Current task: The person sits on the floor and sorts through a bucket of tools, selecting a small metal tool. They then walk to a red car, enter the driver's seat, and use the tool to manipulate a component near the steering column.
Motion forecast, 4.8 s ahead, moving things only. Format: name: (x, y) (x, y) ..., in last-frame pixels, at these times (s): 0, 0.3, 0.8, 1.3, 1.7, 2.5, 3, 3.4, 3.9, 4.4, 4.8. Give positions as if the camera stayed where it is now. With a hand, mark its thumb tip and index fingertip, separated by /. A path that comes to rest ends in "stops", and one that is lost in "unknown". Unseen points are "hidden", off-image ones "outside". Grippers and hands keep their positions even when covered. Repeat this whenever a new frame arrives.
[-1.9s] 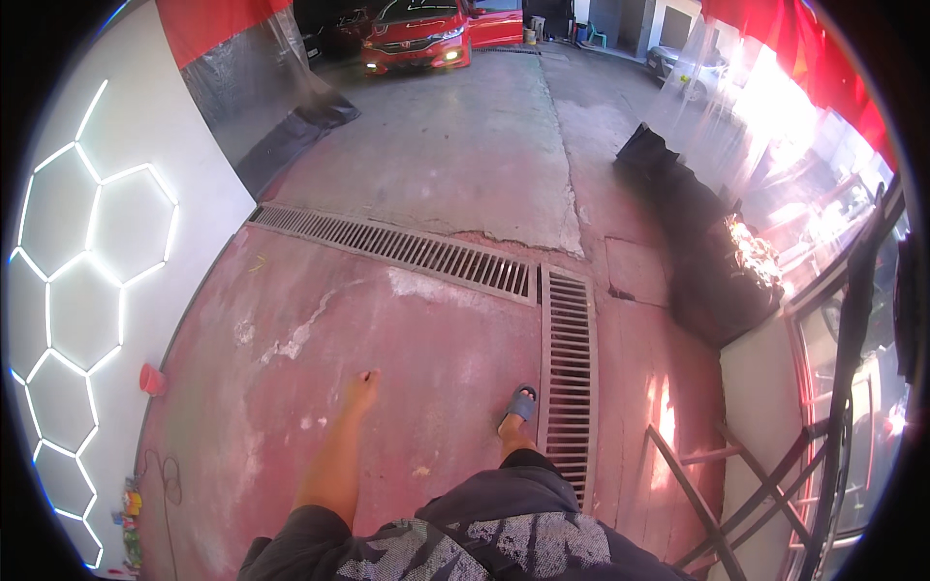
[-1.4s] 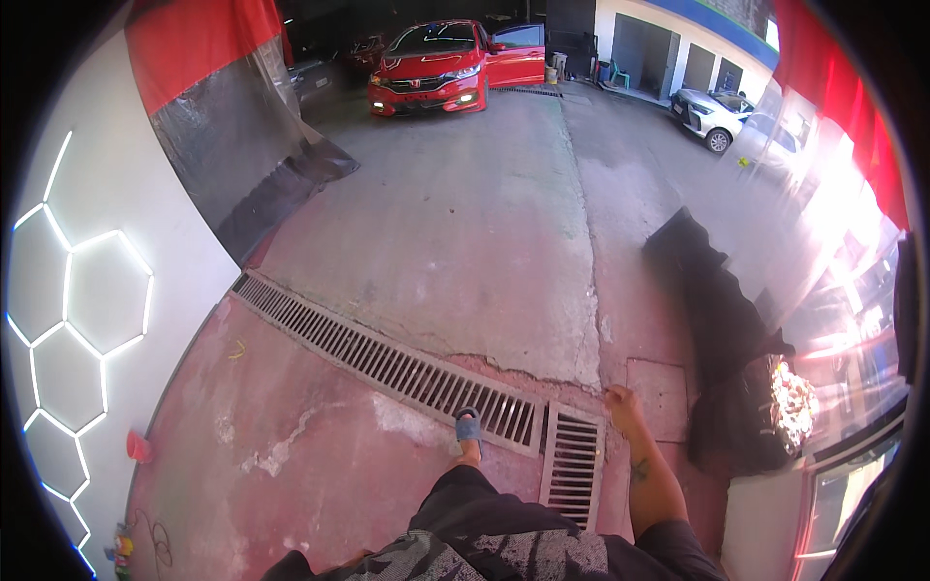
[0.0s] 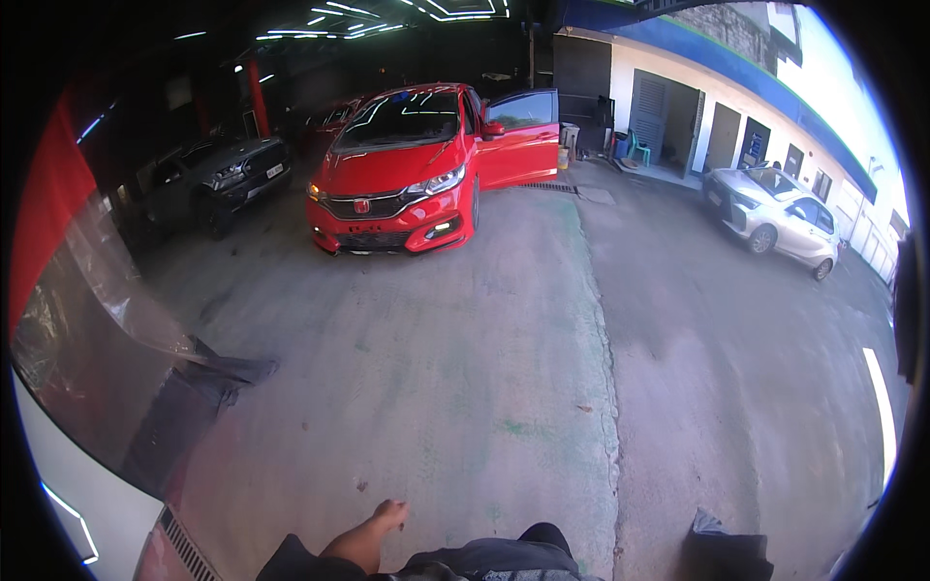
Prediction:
left hand: (397, 506)/(394, 512) (450, 364)/(451, 374) (471, 337)/(464, 342) (530, 194)/(530, 199) (530, 217)/(528, 221) (545, 159)/(542, 162) (552, 162)/(552, 164) (557, 156)/(557, 156) (569, 152)/(570, 153) (551, 148)/(552, 149) (536, 152)/(537, 152)
right hand: (587, 572)/(590, 575) (606, 484)/(607, 488) (605, 262)/(605, 265) (607, 269)/(608, 272) (604, 200)/(605, 203) (600, 186)/(603, 188) (589, 148)/(589, 150) (588, 158)/(588, 159) (561, 145)/(562, 146) (542, 143)/(543, 144) (521, 141)/(522, 141)

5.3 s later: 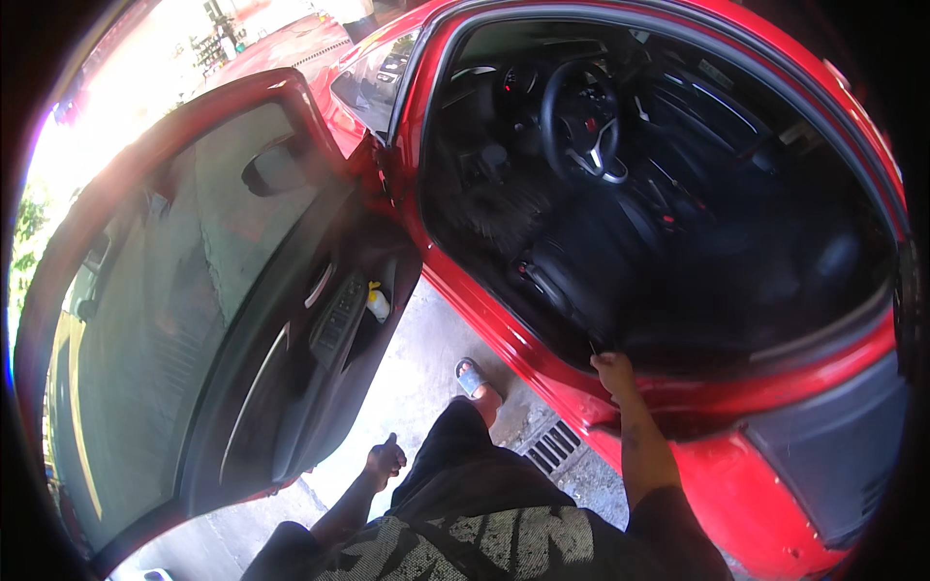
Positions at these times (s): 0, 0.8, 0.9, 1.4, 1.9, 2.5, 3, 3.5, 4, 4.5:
black hex key: (593, 349) hidden hidden hidden hidden hidden (647, 207) hidden hidden hidden
small metal bolt: (392, 439) (396, 358) (405, 361) (424, 257) hidden hidden hidden hidden hidden hidden
left hand: (393, 434)/(400, 458) (396, 349)/(404, 370) (401, 353)/(407, 373) (418, 252)/(424, 262) (465, 236)/(467, 233) (461, 245)/(467, 252) (497, 213)/(490, 206) (499, 208)/(496, 205) (507, 215)/(507, 214) (600, 227)/(598, 233)
right hand: (595, 361)/(597, 365) (636, 285)/(642, 290) (641, 234)/(647, 240) (599, 44)/(596, 49) (599, 41)/(590, 45) (640, 144)/(639, 149) (654, 206)/(655, 205) (655, 230)/(655, 225) (648, 210)/(647, 206) (647, 205)/(647, 204)

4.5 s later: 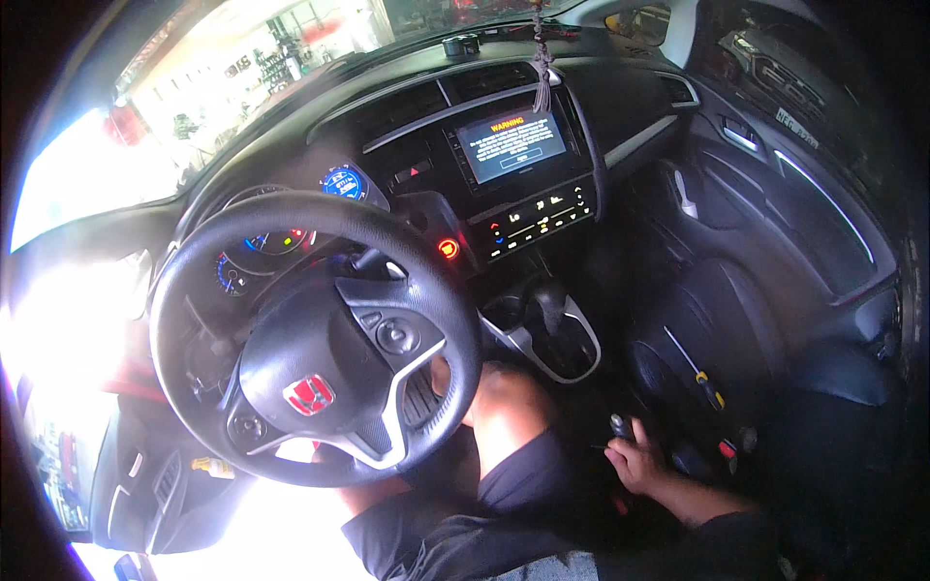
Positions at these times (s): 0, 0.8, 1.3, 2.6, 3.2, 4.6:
black hex key: hidden hidden (634, 390) hidden hidden (557, 433)
round black phone mount: (205, 418) (205, 418) (205, 418) (157, 359) (172, 300) hidden
left hand: (391, 548)/(392, 550) (354, 508)/(359, 504) (250, 447)/(229, 433) (165, 370)/(151, 350) (183, 321)/(166, 317) (196, 346)/(170, 335)
right hand: (608, 455)/(612, 448) (617, 447)/(620, 437) (607, 427)/(609, 415) (578, 433)/(582, 426) (575, 435)/(576, 427) (563, 444)/(563, 439)

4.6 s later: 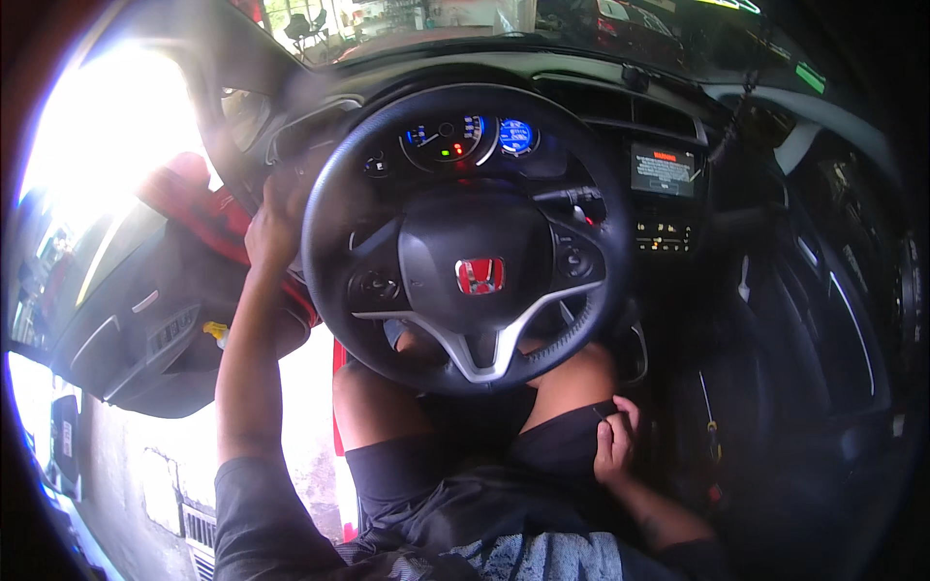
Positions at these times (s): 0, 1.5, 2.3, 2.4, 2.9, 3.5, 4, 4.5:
black hex key: (602, 414) (394, 318) (390, 309) (390, 308) (387, 302) (363, 301) (383, 296) (377, 317)
small metal bolt: hidden (368, 293) (380, 293) (381, 293) (388, 292) (397, 317) (413, 303) (417, 303)
left hand: (292, 201)/(267, 179) (364, 299)/(372, 297) (376, 303)/(388, 302) (377, 303)/(389, 302) (358, 298)/(371, 293) (359, 309)/(371, 309) (381, 304)/(387, 306) (374, 321)/(377, 323)
right hand: (605, 424)/(603, 421) (391, 329)/(392, 321) (386, 322)/(386, 317) (386, 320)/(386, 316) (384, 312)/(381, 308) (392, 300)/(393, 284) (412, 297)/(406, 291) (417, 305)/(415, 298)

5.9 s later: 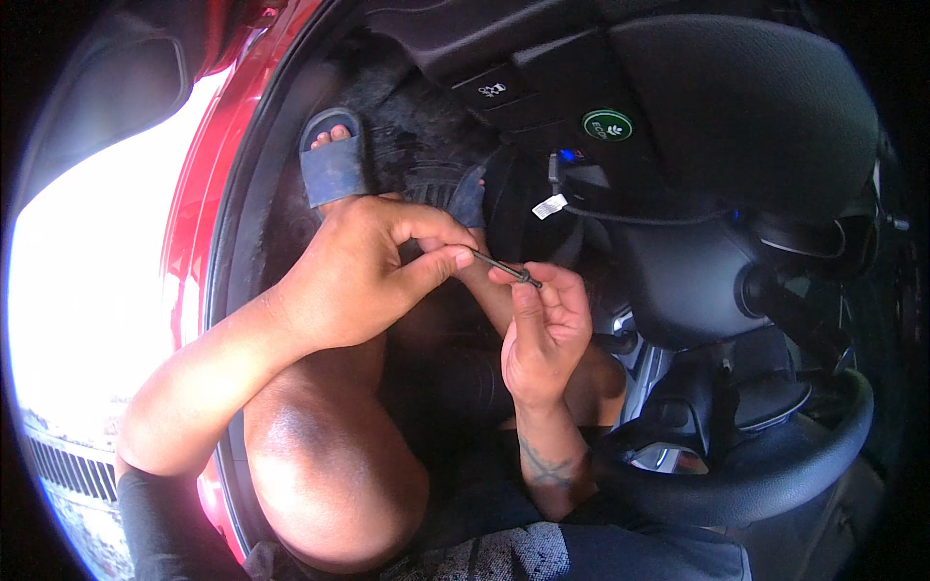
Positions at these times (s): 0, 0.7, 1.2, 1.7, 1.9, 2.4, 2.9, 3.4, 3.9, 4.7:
black hex key: (493, 261) (497, 273) (521, 268) (626, 340) hidden hidden hidden hidden hidden hidden
small metal bolt: (529, 279) (537, 283) (569, 284) (647, 352) (693, 358) hidden hidden hidden hidden hidden
left hand: (465, 260)/(470, 254) (477, 276)/(474, 264) (480, 269)/(479, 257) (595, 342)/(597, 325) (631, 365)/(624, 345) (662, 383)/(670, 352) (678, 395)/(681, 365) (683, 397)/(684, 372) (675, 389)/(677, 364) (701, 367)/(706, 344)
right hand: (522, 286)/(528, 264) (526, 294)/(535, 269) (514, 309)/(543, 253) (535, 449)/(545, 427) (544, 445)/(549, 428) (541, 448)/(546, 436) (542, 449)/(546, 438) (539, 450)/(544, 436) (534, 451)/(542, 432) (541, 447)/(550, 426)

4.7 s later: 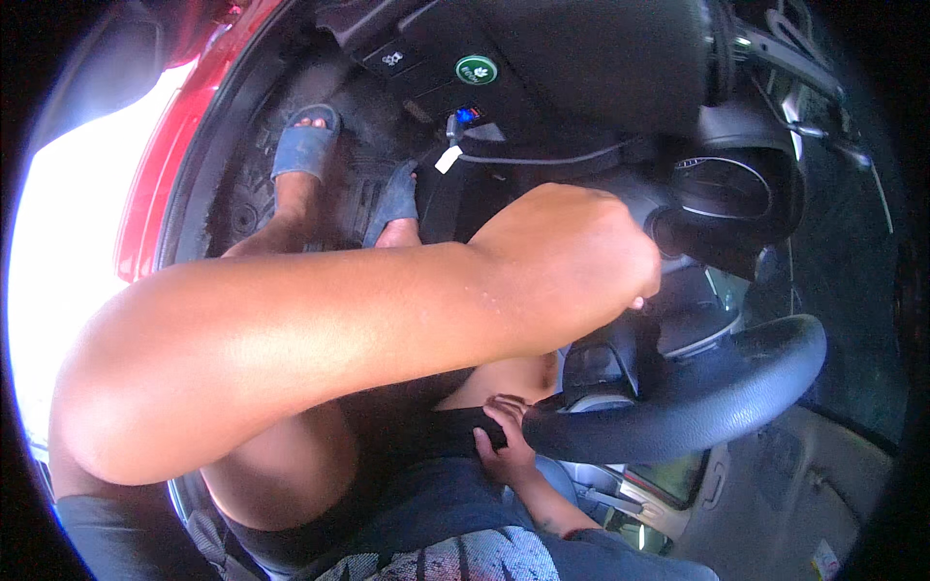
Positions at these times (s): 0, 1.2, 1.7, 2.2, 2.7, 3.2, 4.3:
left hand: (622, 304)/(625, 284) (665, 325)/(664, 297) (667, 315)/(665, 290) (672, 292)/(643, 295) (618, 308)/(617, 305) (663, 308)/(650, 304) (663, 330)/(653, 322)
right hand: (479, 431)/(487, 409) (736, 285)/(733, 255) (667, 248)/(666, 266) (718, 223)/(687, 190) (718, 191)/(691, 163) (723, 200)/(694, 169) (759, 270)/(737, 205)

